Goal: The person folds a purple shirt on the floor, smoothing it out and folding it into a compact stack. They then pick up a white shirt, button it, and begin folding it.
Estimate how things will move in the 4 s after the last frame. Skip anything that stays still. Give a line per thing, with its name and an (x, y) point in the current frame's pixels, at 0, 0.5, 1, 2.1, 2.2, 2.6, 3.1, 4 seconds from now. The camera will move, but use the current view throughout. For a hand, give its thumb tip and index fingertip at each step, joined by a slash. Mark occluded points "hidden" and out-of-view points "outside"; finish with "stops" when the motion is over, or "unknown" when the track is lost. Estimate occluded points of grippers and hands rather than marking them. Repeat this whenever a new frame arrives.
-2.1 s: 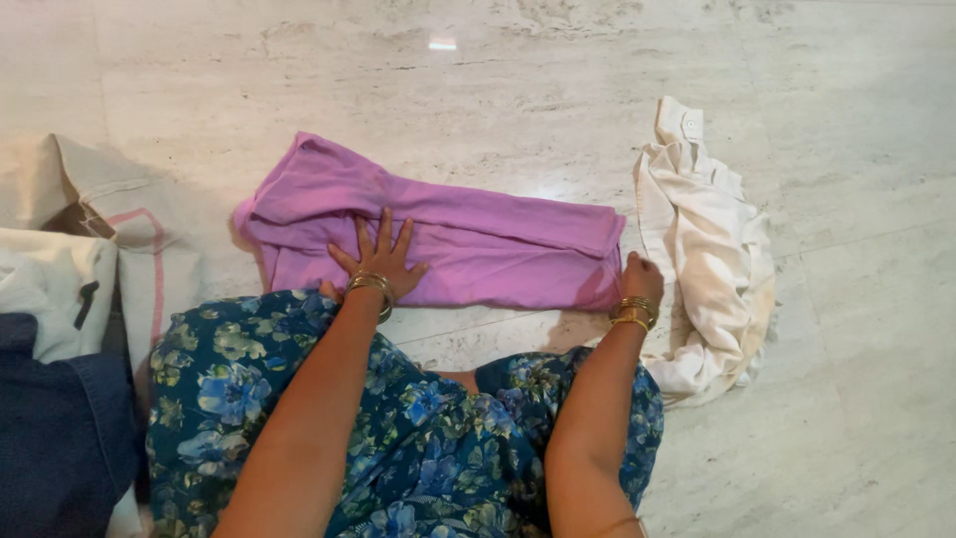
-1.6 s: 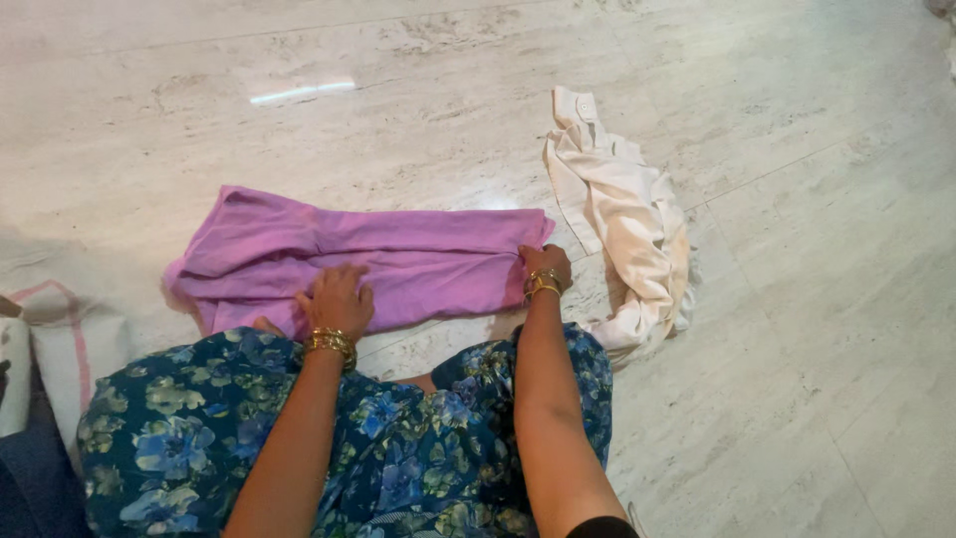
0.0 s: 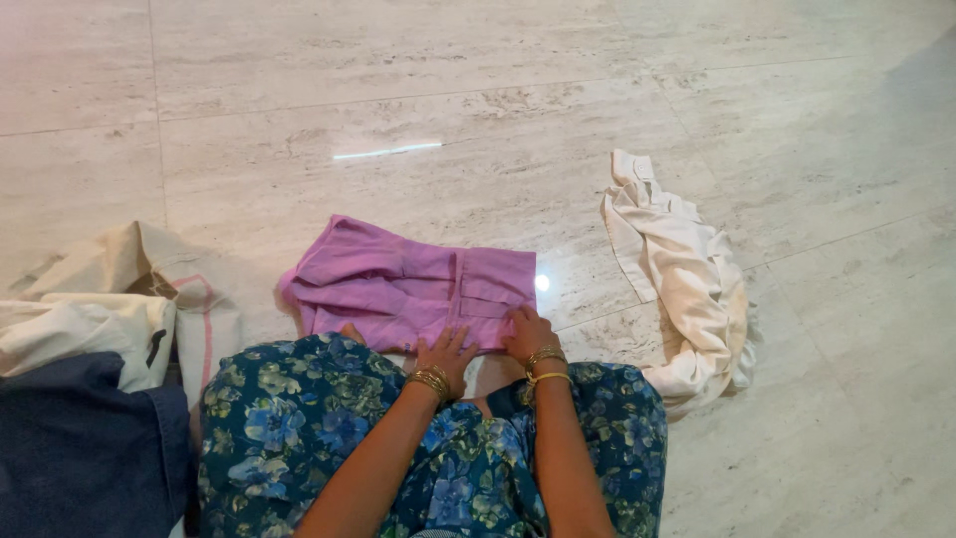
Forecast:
left hand: (465, 384)/(476, 343) (464, 388)/(471, 350) (464, 394)/(472, 354) (460, 393)/(472, 350) (463, 392)/(472, 351) (478, 321)/(483, 284) (467, 318)/(458, 289) (474, 320)/(465, 286)
right hand: (505, 339)/(507, 314) (485, 298)/(488, 272) (463, 291)/(478, 265) (466, 290)/(475, 260) (466, 288)/(477, 259) (463, 295)/(471, 258) (467, 304)/(463, 268) (486, 308)/(484, 285)

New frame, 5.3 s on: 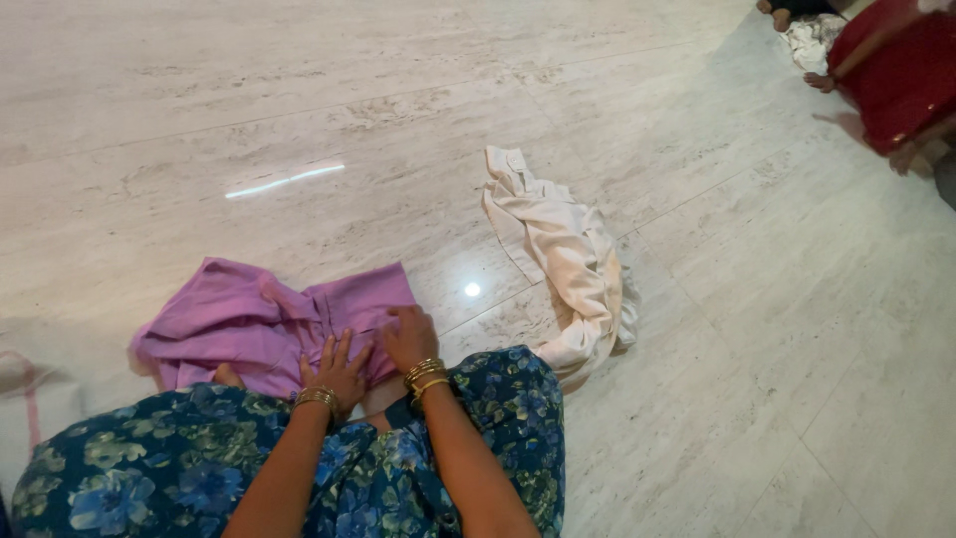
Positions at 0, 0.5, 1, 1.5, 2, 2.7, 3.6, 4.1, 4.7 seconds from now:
purple shirt: (276, 332) (275, 328) (281, 336) (288, 339) (307, 340) (350, 341) (404, 319) (393, 321) (323, 311)
left hand: (366, 377)/(370, 344) (379, 392)/(371, 341) (371, 382)/(371, 354) (377, 389)/(375, 357) (412, 404)/(399, 353) (320, 339)/(329, 313) (369, 370)/(370, 352) (353, 348)/(334, 340) (317, 347)/(310, 334)
right hand: (386, 328)/(391, 315) (390, 319)/(396, 302) (395, 346)/(404, 299) (369, 356)/(358, 300) (433, 321)/(454, 329) (449, 326)/(461, 324) (383, 316)/(388, 305) (394, 358)/(411, 325) (340, 386)/(344, 323)

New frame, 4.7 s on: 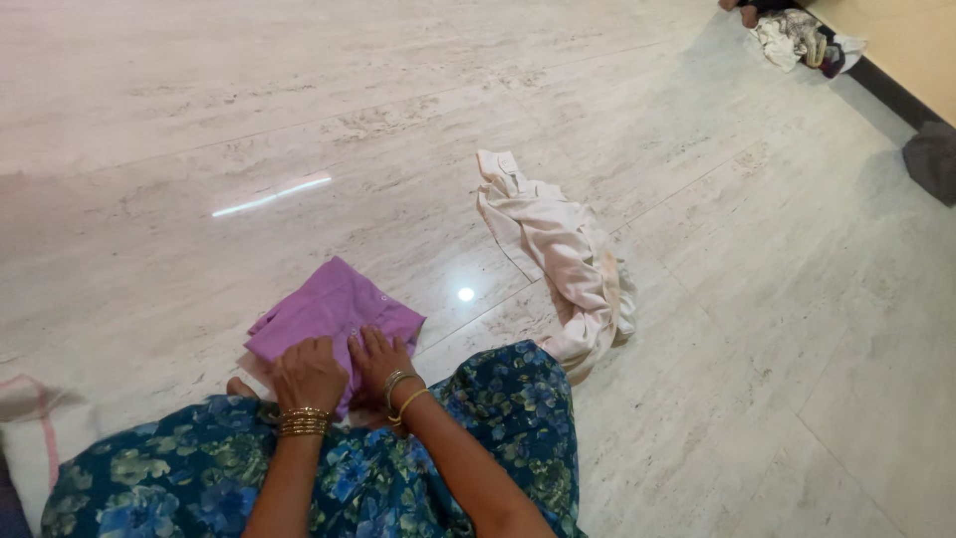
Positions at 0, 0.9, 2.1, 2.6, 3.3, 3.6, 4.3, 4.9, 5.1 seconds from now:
purple shirt: (335, 326) (367, 351) (372, 363) (365, 371) (370, 356) (383, 369) (397, 301) (356, 344) (376, 338)
left hand: (331, 362)/(323, 350) (352, 350)/(345, 320) (365, 368)/(353, 340) (299, 352)/(297, 355) (308, 358)/(296, 366) (344, 362)/(325, 362) (354, 334)/(369, 322) (281, 341)/(291, 333) (300, 337)/(288, 332)
right hand: (353, 400)/(355, 338) (358, 369)/(356, 333) (339, 344)/(336, 323) (397, 368)/(416, 360) (404, 315)/(428, 312) (387, 362)/(403, 342) (404, 312)/(415, 291) (459, 301)/(451, 293) (437, 305)/(442, 337)

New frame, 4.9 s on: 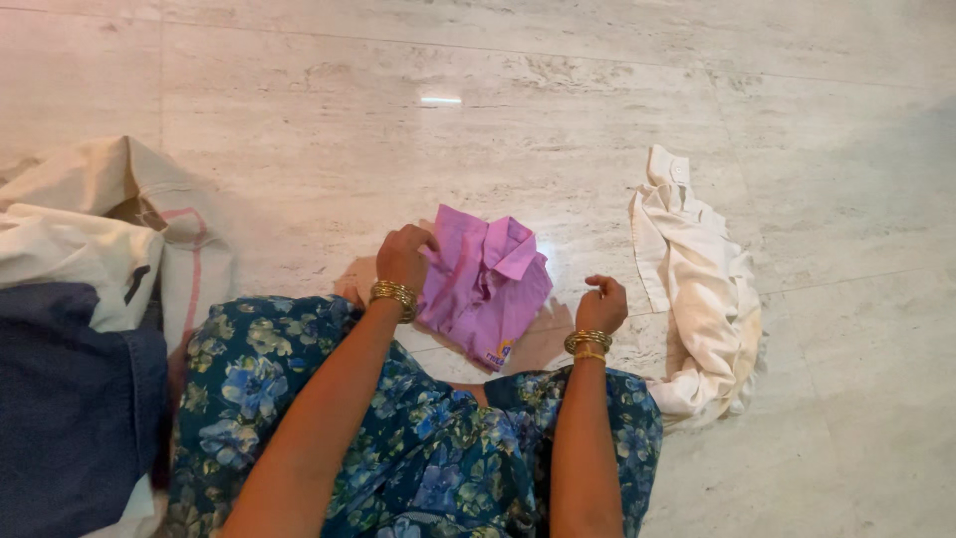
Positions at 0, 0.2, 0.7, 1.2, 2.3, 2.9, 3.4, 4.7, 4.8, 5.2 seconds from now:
purple shirt: (482, 285) (496, 287) (489, 294) (472, 290) (474, 293) (476, 316) (485, 318) outside outside outside
left hand: (421, 253)/(432, 250) (432, 255)/(420, 245) (465, 277)/(466, 239) (499, 292)/(480, 240) (424, 282)/(403, 259) (439, 276)/(432, 299) (476, 288)/(486, 286) outside outside outside
right hand: (593, 290)/(588, 278) (565, 282)/(554, 314) (509, 293)/(532, 250) (478, 276)/(494, 241) (539, 255)/(521, 254) (484, 315)/(483, 311) (497, 327)/(494, 292) (339, 317)/(338, 300) (394, 303)/(393, 292) (458, 286)/(457, 281)

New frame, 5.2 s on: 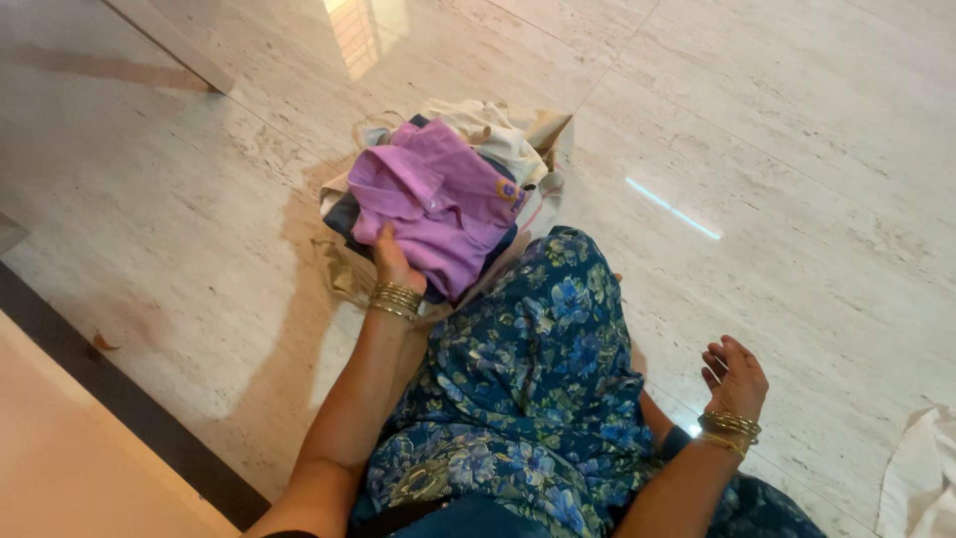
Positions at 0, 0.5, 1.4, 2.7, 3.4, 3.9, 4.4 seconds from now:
purple shirt: (432, 205) (457, 184) (472, 145) (560, 212) stops
white shirt: (922, 481) (922, 481) (922, 481) outside outside (872, 337) (824, 327)
left hand: (377, 216)/(386, 209) (480, 180)/(461, 134) (470, 149)/(449, 112) unknown
right hand: (727, 344)/(723, 340) (733, 360)/(733, 355) (737, 373)/(746, 365) outside outside (710, 371)/(704, 355) (716, 401)/(727, 389)

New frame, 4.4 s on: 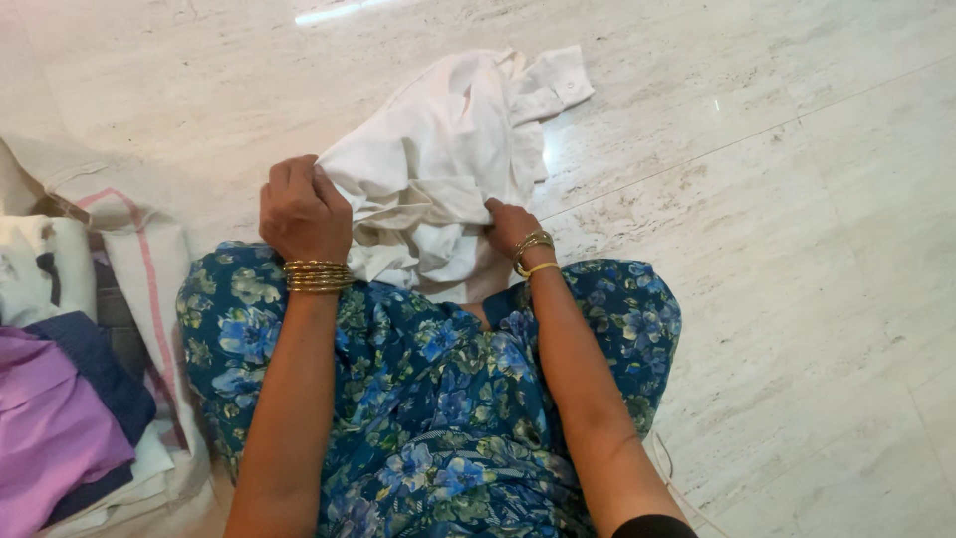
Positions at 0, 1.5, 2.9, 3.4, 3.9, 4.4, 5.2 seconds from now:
white shirt: (441, 167) (409, 193) (368, 207) (359, 205) (377, 196) stops
left hand: (316, 171)/(318, 159) (496, 255)/(493, 236) (479, 239)/(477, 234) (460, 220)/(468, 218) (464, 224)/(471, 224) (469, 235)/(473, 230) (464, 229)/(456, 232)
right hand: (490, 228)/(488, 207) (527, 237)/(515, 214) (501, 218)/(517, 213) (457, 235)/(463, 224) (466, 234)/(468, 220) (483, 226)/(482, 222) (462, 238)/(466, 225)

